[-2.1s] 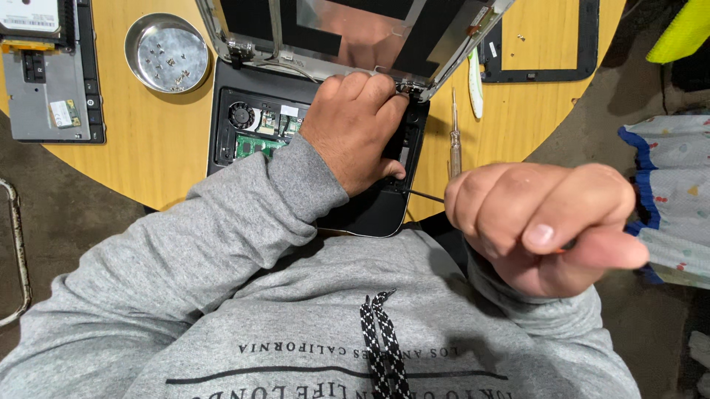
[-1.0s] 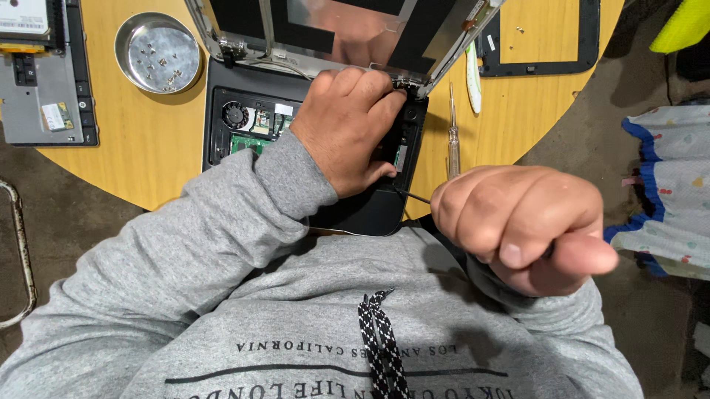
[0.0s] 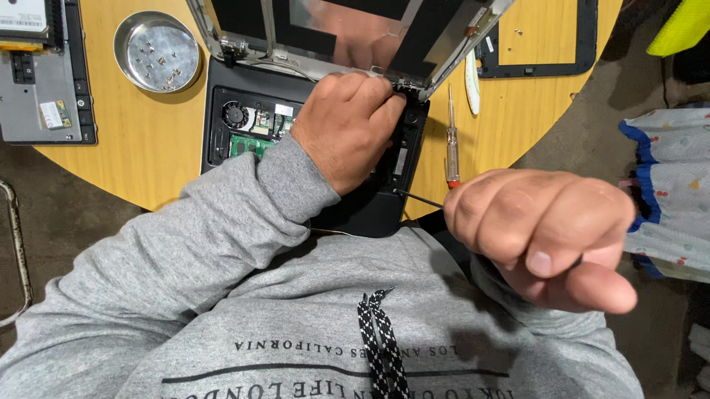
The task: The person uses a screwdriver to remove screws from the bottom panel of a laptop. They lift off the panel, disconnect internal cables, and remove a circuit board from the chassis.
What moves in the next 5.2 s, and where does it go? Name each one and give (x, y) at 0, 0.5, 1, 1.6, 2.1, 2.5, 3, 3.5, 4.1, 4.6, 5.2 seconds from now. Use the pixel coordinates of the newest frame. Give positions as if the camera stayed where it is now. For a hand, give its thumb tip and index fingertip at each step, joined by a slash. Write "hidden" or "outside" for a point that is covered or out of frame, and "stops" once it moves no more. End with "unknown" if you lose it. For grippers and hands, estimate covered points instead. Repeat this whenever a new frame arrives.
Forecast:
red-handled screwdriver: (488, 224) (500, 213) (547, 236) (525, 248) (547, 187) (557, 158) (469, 107) (459, 111) stops
open white laptop chassis: (317, 91) (316, 94) (320, 99) (320, 99) (320, 99) (320, 99) (316, 98) (318, 99) (321, 102) (315, 106) (300, 111)
left hand: (391, 116)/(402, 97) (374, 114)/(393, 108) (370, 160)/(404, 130) (397, 189)/(390, 180) (128, 49)/(121, 41) (207, 93)/(189, 69) (344, 244)/(371, 178) (345, 240)/(380, 173) (357, 247)/(389, 171) (379, 247)/(374, 183) (249, 237)/(193, 152)
right hand: (623, 296)/(539, 263) outside/(660, 293) outside outside/(659, 343) unknown

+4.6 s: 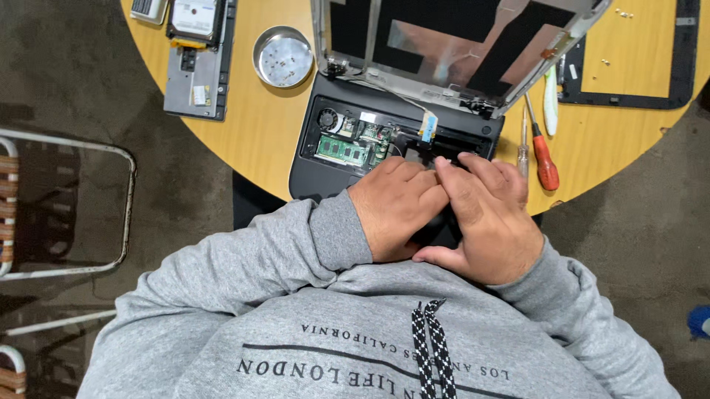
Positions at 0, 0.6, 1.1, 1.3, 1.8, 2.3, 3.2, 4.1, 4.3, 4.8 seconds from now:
black laptop palm rest panel: (396, 161) (395, 162) (401, 177) (403, 183) (410, 193) (410, 192) (388, 179) (392, 201) (292, 213) (209, 232)
left hand: (439, 249)/(443, 188) (327, 217)/(301, 139) (309, 199)/(293, 142) (308, 202)/(290, 139) (285, 187)/(338, 171) (291, 179)/(379, 168) (299, 199)/(373, 161) (336, 327)/(386, 190) (156, 315)/(257, 200) (67, 276)/(172, 225)
right hand: (410, 259)/(443, 163) (415, 248)/(426, 172) (422, 264)/(435, 192) (427, 275)/(440, 202) (434, 285)/(452, 227) (436, 281)/(450, 223) (459, 261)/(436, 181) (451, 241)/(434, 212) (457, 226)/(446, 218) (258, 77)/(230, 81)

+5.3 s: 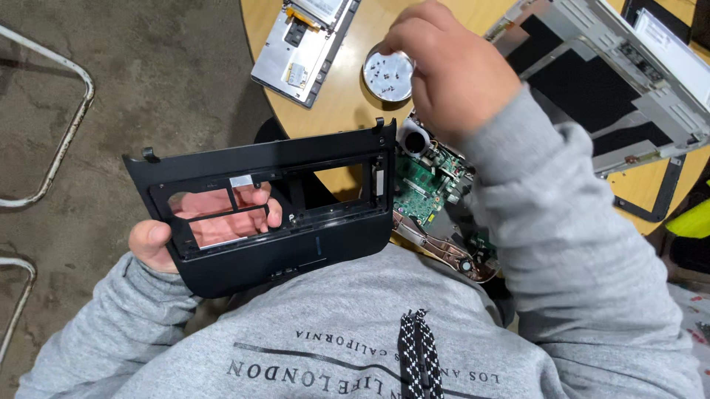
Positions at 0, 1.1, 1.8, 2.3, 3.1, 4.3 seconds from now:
black laptop palm rest panel: (275, 211) (533, 286) (572, 345) (554, 323) (696, 100) outside
left hand: (160, 232)/(264, 199) (438, 243)/(457, 239) (476, 305)/(490, 312) (483, 285)/(471, 274) (379, 164)/(383, 157) (400, 179)/(400, 167)
right hand: (431, 72)/(391, 57) (597, 320)/(588, 301) (620, 373)/(638, 378) (587, 342)/(569, 327) outside outside

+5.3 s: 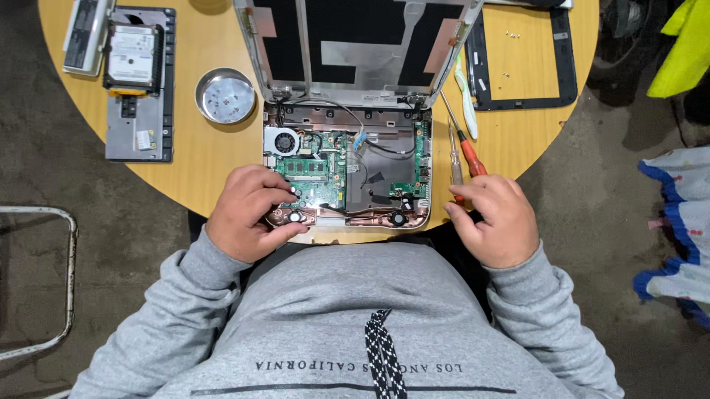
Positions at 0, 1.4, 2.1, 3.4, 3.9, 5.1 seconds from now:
clear screwdriver with red cap: (455, 162) (455, 162) (455, 162) (455, 162) (450, 157) (481, 166)
left hand: (306, 224)/(293, 201) (301, 216)/(290, 197) (306, 211)/(295, 192) (299, 184)/(295, 169) stops
right hand: (446, 205)/(449, 188) (363, 166)/(362, 159) (362, 163)/(364, 162) (466, 164)/(466, 145) (443, 197)/(444, 182) (493, 181)/(508, 176)

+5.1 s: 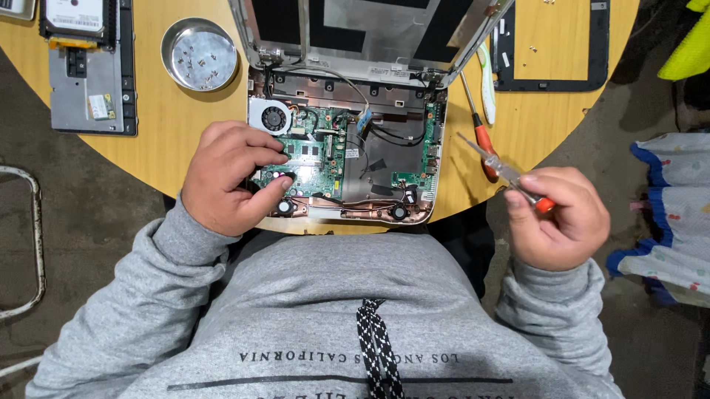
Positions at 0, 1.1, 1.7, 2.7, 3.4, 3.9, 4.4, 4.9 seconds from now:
clear screwdriver with red cap: (505, 172) (462, 204) (435, 229) (451, 210) (458, 211) (468, 207) (462, 205) (463, 205)
left hand: (290, 176)/(281, 161) (298, 177)/(292, 164) (305, 184)/(296, 171) (398, 178)/(378, 184) (394, 180)/(385, 181) (394, 193)/(387, 188) (399, 178)/(390, 179) (401, 182)/(392, 177)
right hand: (511, 184)/(529, 180) (453, 204)/(456, 196) (414, 223)/(423, 220) (427, 208)/(428, 207) (428, 207)/(431, 204) (439, 203)/(443, 199) stops

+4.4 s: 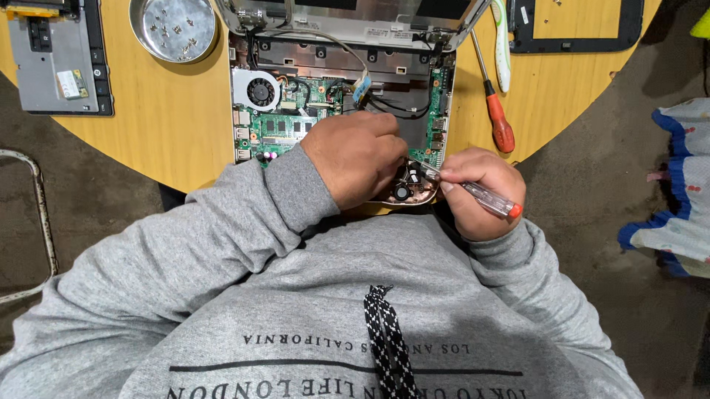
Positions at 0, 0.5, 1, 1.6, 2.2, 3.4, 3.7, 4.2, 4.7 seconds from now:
clear screwdriver with red cap: (468, 186) (468, 186) (477, 187) (482, 194) (482, 193) (484, 193) (485, 193) (486, 191) (447, 228)
left hand: (400, 157)/(389, 158) (402, 160)/(392, 156) (403, 163)/(399, 153) (406, 176)/(394, 174) (407, 168)/(408, 159) (418, 161)/(410, 154) (412, 158)/(406, 155) (413, 159)/(405, 155) (401, 175)/(397, 160)
right hand: (437, 179)/(442, 175) (439, 181)/(445, 174) (452, 185)/(457, 178) (449, 184)/(458, 184) (453, 187)/(459, 185) (452, 189)/(456, 186) (454, 187)/(458, 186) (454, 186)/(460, 183) (424, 213)/(429, 215)

